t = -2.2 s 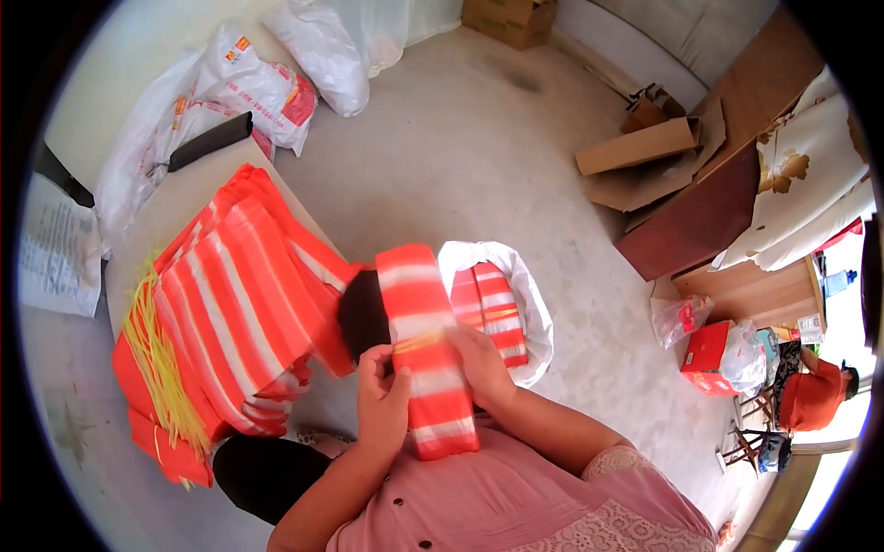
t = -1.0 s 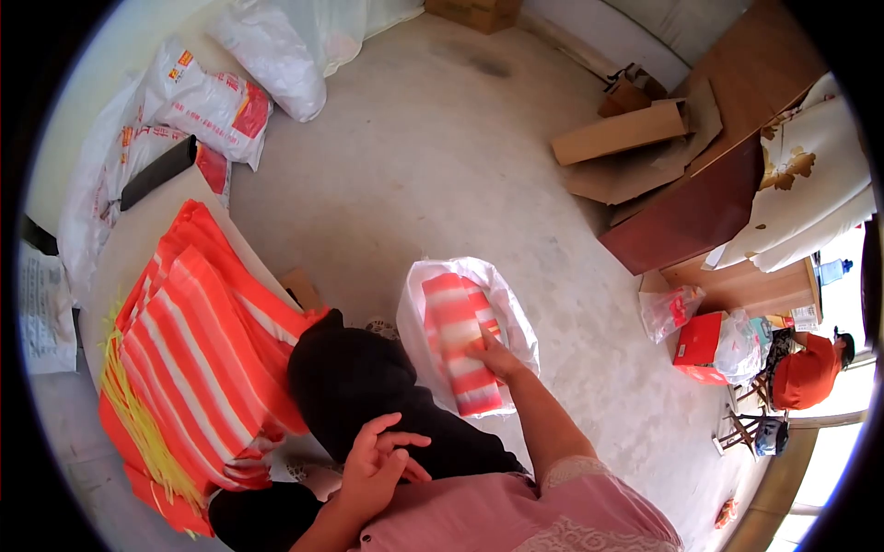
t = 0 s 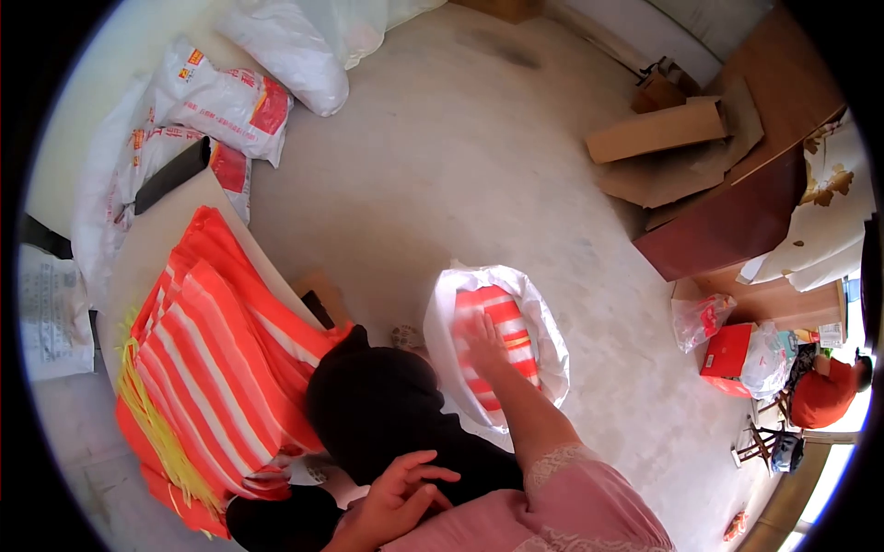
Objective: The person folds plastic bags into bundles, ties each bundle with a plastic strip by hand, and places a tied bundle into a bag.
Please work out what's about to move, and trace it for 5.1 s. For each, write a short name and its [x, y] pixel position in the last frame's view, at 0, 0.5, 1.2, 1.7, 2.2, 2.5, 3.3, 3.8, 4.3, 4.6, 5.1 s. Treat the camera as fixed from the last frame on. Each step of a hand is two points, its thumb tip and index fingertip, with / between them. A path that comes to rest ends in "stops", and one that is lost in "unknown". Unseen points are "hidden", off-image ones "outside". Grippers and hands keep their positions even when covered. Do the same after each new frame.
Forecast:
left hand: [430, 489]/[432, 454] [428, 490]/[437, 462] [428, 493]/[437, 471] [428, 493]/[444, 474] [426, 489]/[439, 468] [427, 489]/[440, 470] [434, 491]/[447, 472] [433, 488]/[448, 469] [432, 497]/[442, 472] [324, 492]/[314, 469] [229, 463]/[204, 440]
right hand: [465, 349]/[462, 325] [461, 345]/[459, 308] [468, 349]/[464, 326] [480, 401]/[473, 395] [499, 380]/[495, 372] [512, 366]/[498, 340] [499, 335]/[486, 307] [500, 337]/[486, 305] [464, 344]/[457, 311] [387, 324]/[376, 283] [248, 418]/[227, 377]

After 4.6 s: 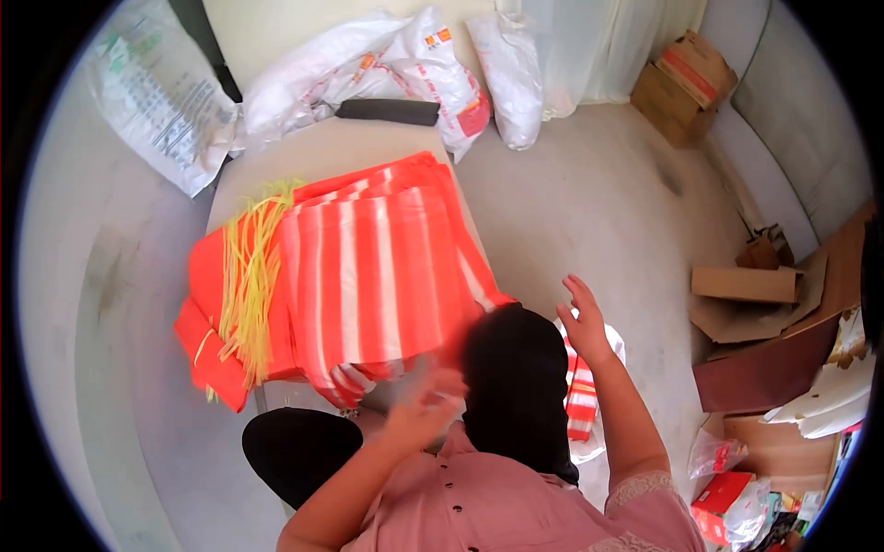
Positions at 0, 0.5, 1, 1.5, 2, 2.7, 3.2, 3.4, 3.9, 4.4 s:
left hand: [454, 400]/[457, 378] [344, 342]/[336, 310] [343, 318]/[329, 287] [343, 318]/[330, 290] [358, 354]/[353, 325] [362, 344]/[359, 331] [305, 358]/[300, 343] [295, 348]/[296, 335] [323, 370]/[321, 355] [323, 409]/[298, 376]
right hand: [558, 308]/[566, 279] [404, 316]/[405, 277] [396, 289]/[395, 252] [394, 360]/[374, 317] [383, 335]/[380, 330] [376, 341]/[370, 324] [386, 334]/[382, 324] [382, 323]/[378, 322] [394, 321]/[390, 322] [399, 377]/[392, 371]

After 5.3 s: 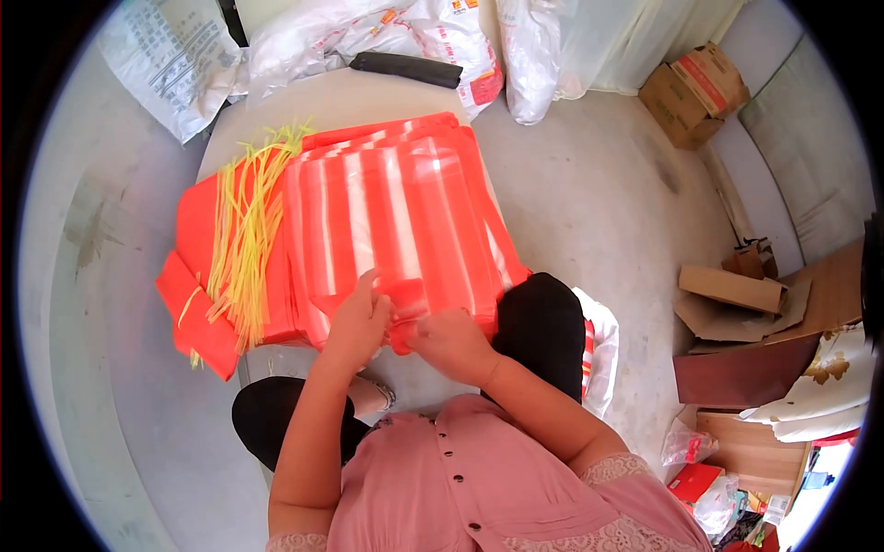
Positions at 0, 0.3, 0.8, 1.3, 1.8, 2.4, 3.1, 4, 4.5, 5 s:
left hand: [385, 298]/[380, 272] [384, 334]/[401, 304] [391, 335]/[405, 317] [392, 328]/[401, 310] [383, 305]/[386, 300] [381, 303]/[385, 298] [401, 335]/[404, 320] [398, 337]/[407, 319] [389, 313]/[394, 300] [388, 297]/[382, 289]
right hand: [424, 350]/[415, 344] [421, 343]/[413, 338] [415, 287]/[417, 266] [425, 292]/[425, 279] [489, 281]/[498, 254] [484, 331]/[498, 287] [421, 285]/[409, 280] [402, 294]/[389, 282] [405, 295]/[392, 290] [416, 333]/[402, 325]

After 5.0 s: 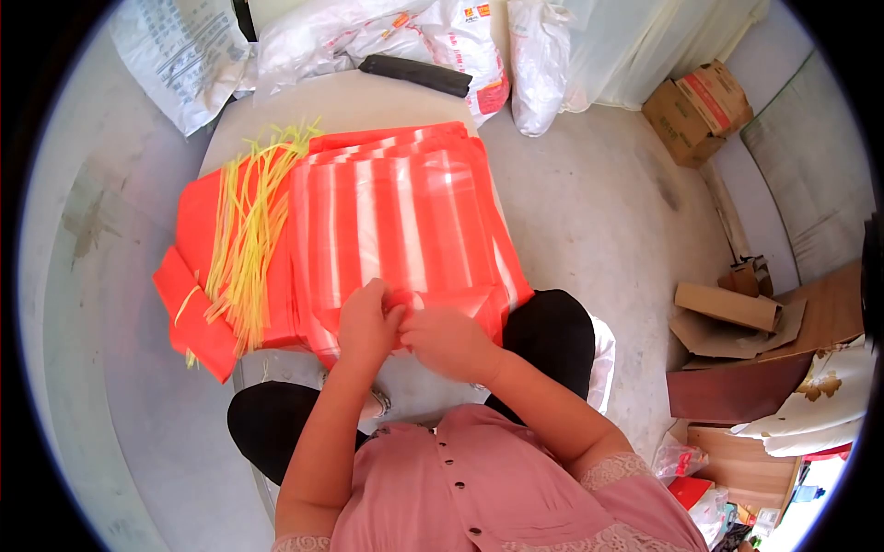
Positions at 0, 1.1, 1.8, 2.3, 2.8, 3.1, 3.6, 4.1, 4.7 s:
untied batch of red-and-white striped plastic bags: [389, 243] [395, 251] [394, 242] [402, 244] [404, 242] [407, 253] [413, 256] [409, 256] [398, 266]
left hand: [394, 308]/[388, 300] [352, 326]/[343, 321] [340, 294]/[333, 290] [336, 298]/[316, 282] [331, 323]/[335, 294] [326, 327]/[333, 305] [324, 266]/[328, 263] [333, 279]/[319, 250] [303, 281]/[309, 267]
right hand: [421, 345]/[407, 336] [440, 296]/[428, 295] [431, 263]/[428, 251] [478, 300]/[462, 278] [485, 289]/[468, 271] [499, 293]/[491, 285] [490, 240]/[486, 224] [481, 253]/[479, 244] [483, 257]/[477, 248]

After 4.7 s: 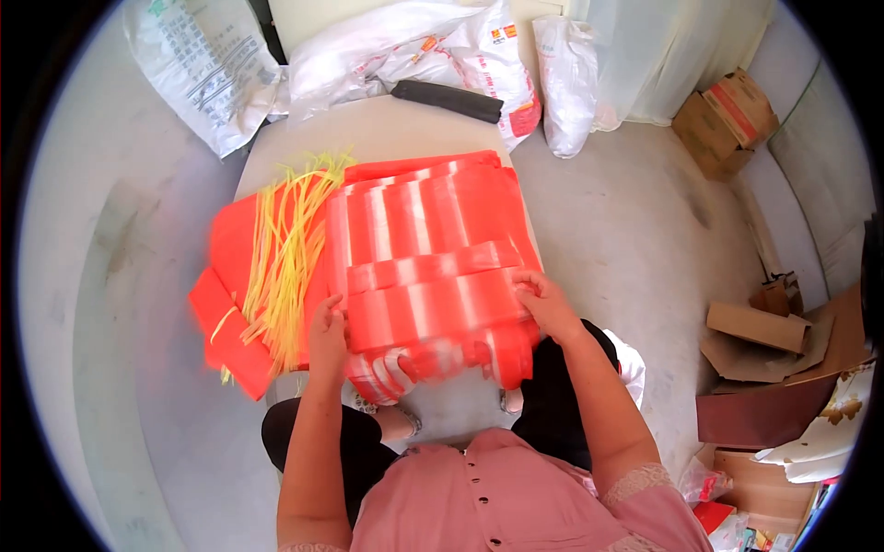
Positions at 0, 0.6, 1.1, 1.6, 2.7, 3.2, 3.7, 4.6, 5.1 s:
untied batch of red-and-white striped plastic bags: [432, 299] [442, 298] [444, 297] [441, 299] [448, 297] [448, 297] [449, 298] [454, 296] [457, 296]
left hand: [340, 311]/[345, 297] [358, 332]/[363, 335] [347, 331]/[356, 326] [355, 331]/[361, 323] [361, 327]/[363, 336] [361, 326]/[360, 332] [366, 334]/[348, 309] [430, 347]/[433, 304] [422, 344]/[427, 305]
right hand: [516, 291]/[510, 282] [546, 281]/[539, 267] [535, 291]/[531, 275] [532, 287]/[528, 272] [539, 293]/[535, 263] [536, 288]/[536, 263] [536, 287]/[538, 266] [491, 336]/[491, 286] [524, 328]/[509, 292]

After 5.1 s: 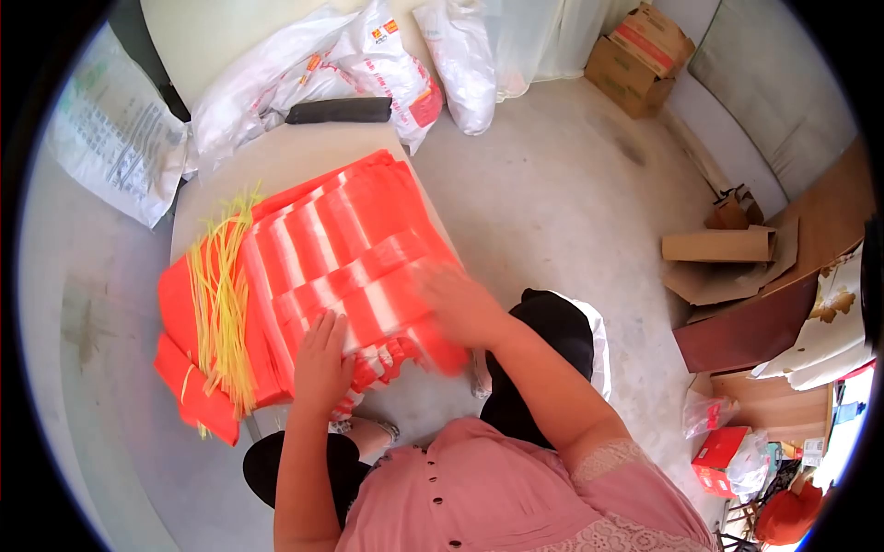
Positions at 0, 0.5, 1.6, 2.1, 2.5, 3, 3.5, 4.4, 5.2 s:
untied batch of red-and-white striped plastic bags: [365, 301] [365, 297] [366, 294] [378, 288] [377, 326] [367, 315] [369, 314] [372, 314] [373, 306]
left hand: [348, 354]/[340, 317] [321, 357]/[316, 324] [342, 335]/[339, 302] [323, 338]/[323, 318] [367, 359]/[361, 335] [367, 347]/[336, 311] [362, 338]/[339, 297] [358, 334]/[359, 297] [374, 341]/[373, 310]
right hand: [439, 314]/[412, 283] [434, 299]/[413, 279] [405, 302]/[388, 276] [429, 263]/[425, 235] [409, 300]/[406, 288] [389, 321]/[375, 306] [395, 310]/[376, 302] [377, 305]/[384, 298] [344, 318]/[333, 288]

